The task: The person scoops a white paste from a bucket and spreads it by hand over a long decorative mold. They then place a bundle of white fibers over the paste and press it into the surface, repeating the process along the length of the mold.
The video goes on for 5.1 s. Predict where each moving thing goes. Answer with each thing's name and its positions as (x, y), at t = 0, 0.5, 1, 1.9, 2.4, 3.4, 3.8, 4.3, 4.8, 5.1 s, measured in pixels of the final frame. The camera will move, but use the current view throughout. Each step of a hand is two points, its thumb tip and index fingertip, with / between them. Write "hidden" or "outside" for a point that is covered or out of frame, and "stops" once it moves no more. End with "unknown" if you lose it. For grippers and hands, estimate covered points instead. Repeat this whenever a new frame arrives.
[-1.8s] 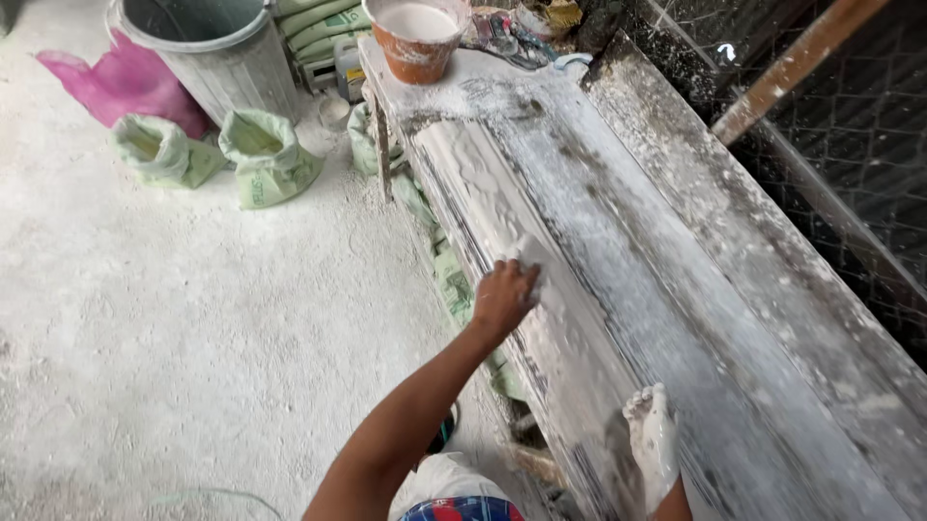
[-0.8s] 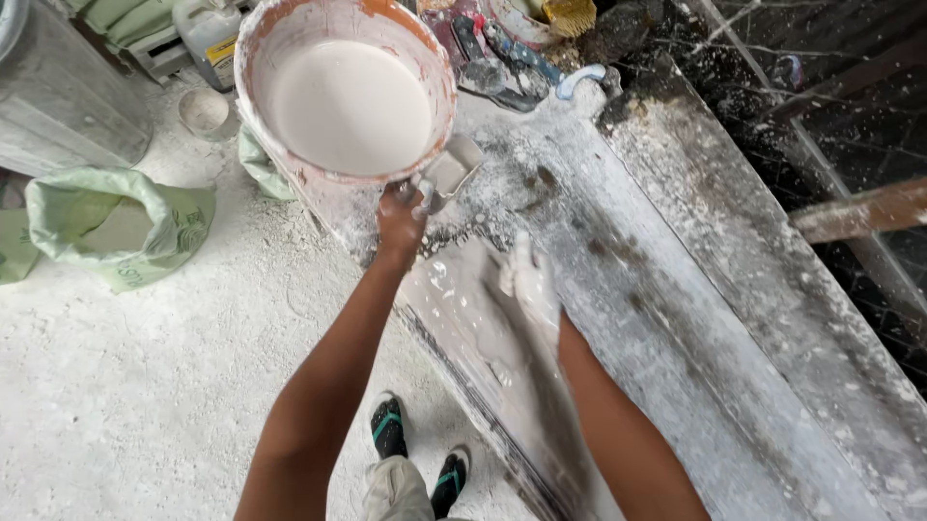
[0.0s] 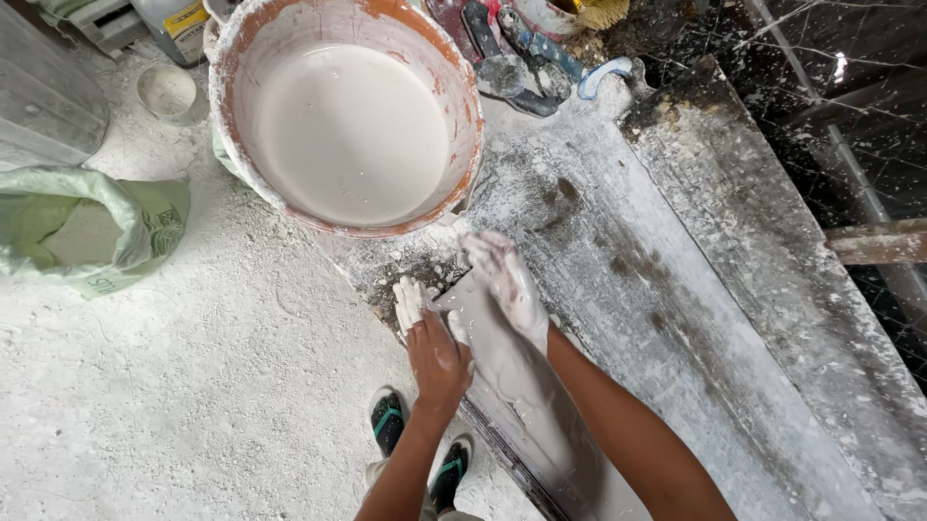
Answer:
left hand: (457, 334)/(429, 301) (473, 345)/(440, 317) (479, 344)/(443, 319) outside outside outside outside outside outside outside
right hand: (510, 250)/(482, 232) (514, 280)/(493, 251) (493, 307)/(482, 264) outside outside outside outside outside outside outside

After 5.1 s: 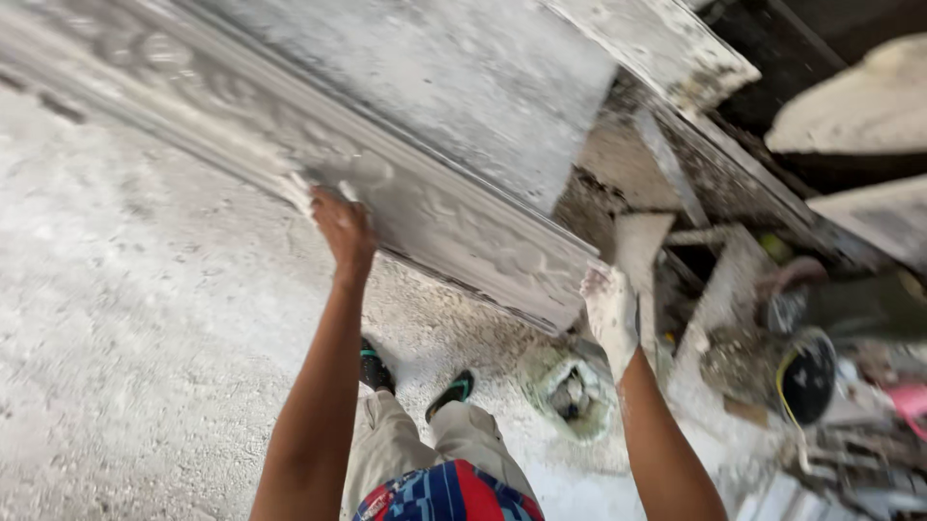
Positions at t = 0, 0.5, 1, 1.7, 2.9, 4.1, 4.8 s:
left hand: (356, 193)/(314, 167) (489, 262)/(458, 246) (601, 338)/(616, 304) outside/(51, 245) outside outside unknown
right hand: (612, 266)/(592, 262) (559, 297)/(538, 301) (591, 276)/(582, 283) (320, 93)/(300, 108) outside outside outside

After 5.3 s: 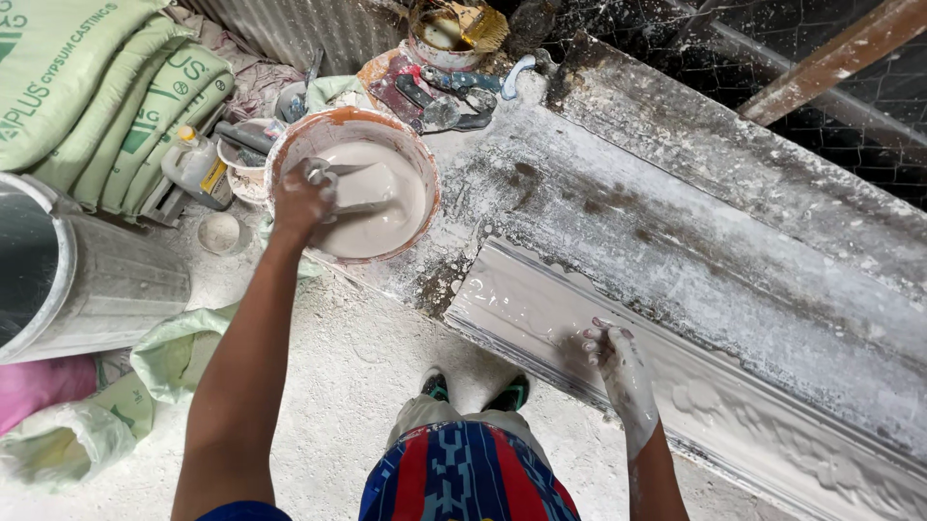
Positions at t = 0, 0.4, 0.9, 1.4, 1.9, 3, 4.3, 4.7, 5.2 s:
small plaster-coated plastic scoop: (361, 188) (406, 173) (517, 281) (491, 286) (583, 335) outside outside outside outside
left hand: (337, 182)/(320, 160) (358, 184)/(365, 159) (483, 276)/(481, 259) (463, 286)/(452, 267) (547, 331)/(549, 298) outside outside outside outside
right hand: (617, 329)/(597, 323) (648, 357)/(629, 346) (694, 408)/(675, 395) (705, 448)/(688, 433) (738, 490)/(720, 471) outside outside outside outside

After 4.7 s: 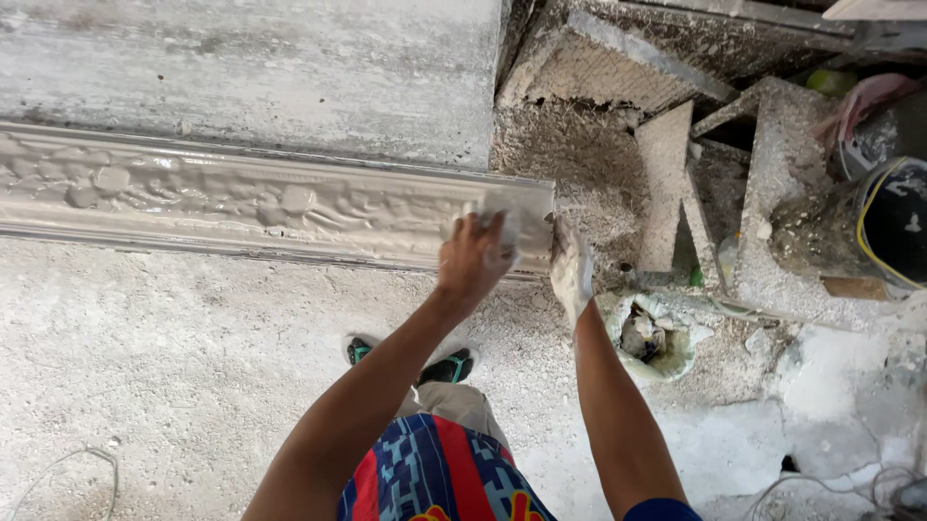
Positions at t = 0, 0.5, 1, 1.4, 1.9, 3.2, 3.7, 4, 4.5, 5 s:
small plaster-coated plastic scoop: (498, 223) (347, 226) (266, 213) (246, 206) outside outside outside outside outside outside
left hand: (513, 247)/(506, 206) (361, 233)/(347, 213) (268, 208)/(248, 197) (234, 202)/(213, 184) outside outside outside outside outside outside
right hand: (576, 216)/(560, 206) (627, 243)/(606, 233) (594, 178)/(575, 167) (488, 179)/(469, 177) (173, 165)/(172, 168) outside outside outside outside outside

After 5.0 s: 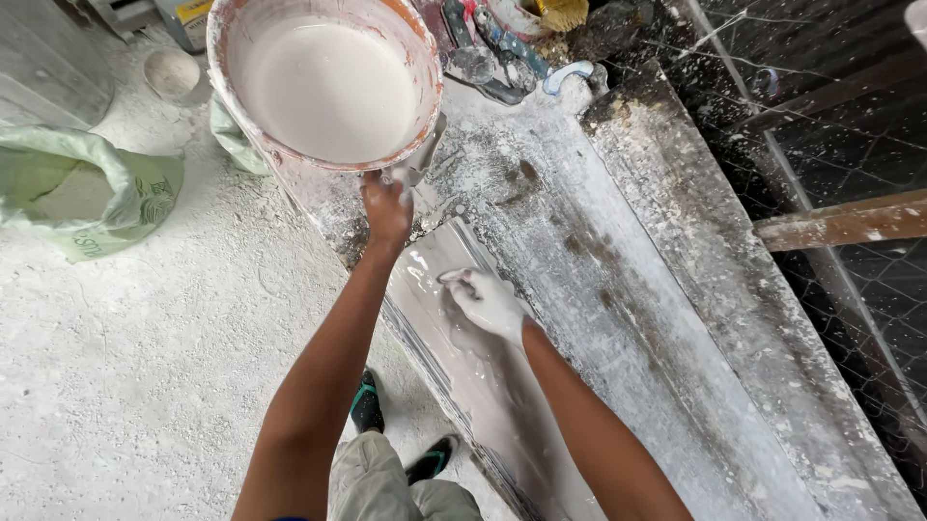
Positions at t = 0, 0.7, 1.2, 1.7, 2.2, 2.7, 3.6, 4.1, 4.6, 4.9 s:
left hand: (408, 172)/(383, 134) (334, 275)/(323, 245) (397, 295)/(377, 268) (433, 302)/(402, 268) (460, 344)/(428, 313) (577, 515)/(554, 496) outside outside outside outside
right hand: (455, 289)/(443, 284) (456, 246)/(443, 243) (478, 227)/(465, 213) (438, 261)/(434, 219) (482, 318)/(469, 280) (593, 482)/(582, 444) outside outside outside outside

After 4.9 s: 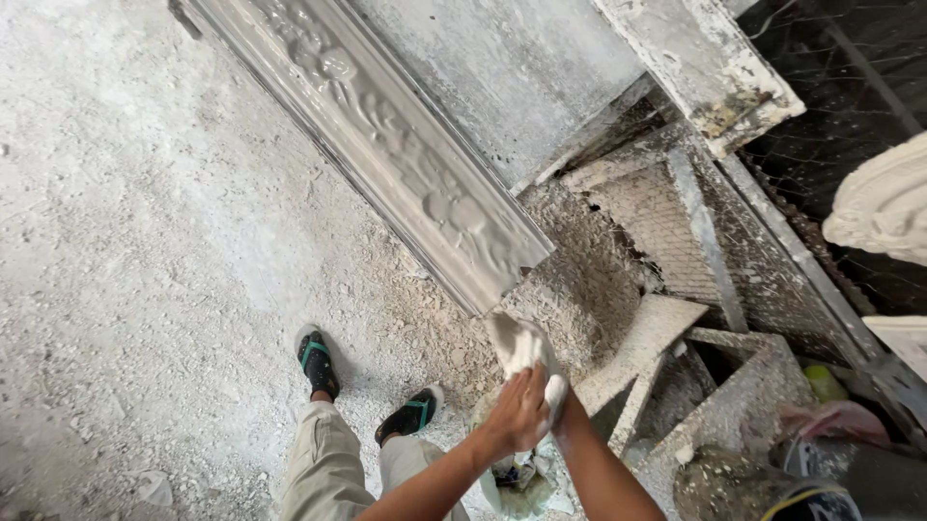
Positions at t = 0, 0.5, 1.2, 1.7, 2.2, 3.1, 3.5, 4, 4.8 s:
long decorative cornice mold: (380, 133) (380, 133) (380, 133) (380, 133) (380, 133) (380, 133) (380, 133) (331, 73) (303, 46)
left hand: (550, 390)/(541, 350) (460, 387)/(468, 356) (414, 365)/(422, 330) (333, 296)/(359, 264) (209, 175)/(259, 169) (233, 139)/(268, 142) (345, 159)/(359, 162) (450, 302)/(448, 306) (451, 289)/(453, 294)
right hand: (530, 325)/(524, 334) (548, 186)/(535, 210) (577, 261)/(545, 260) (538, 186)/(523, 183) (332, 77)/(336, 97) (392, 121)/(389, 129) (563, 241)/(564, 235) (537, 239)/(540, 235) (519, 222)/(523, 218)

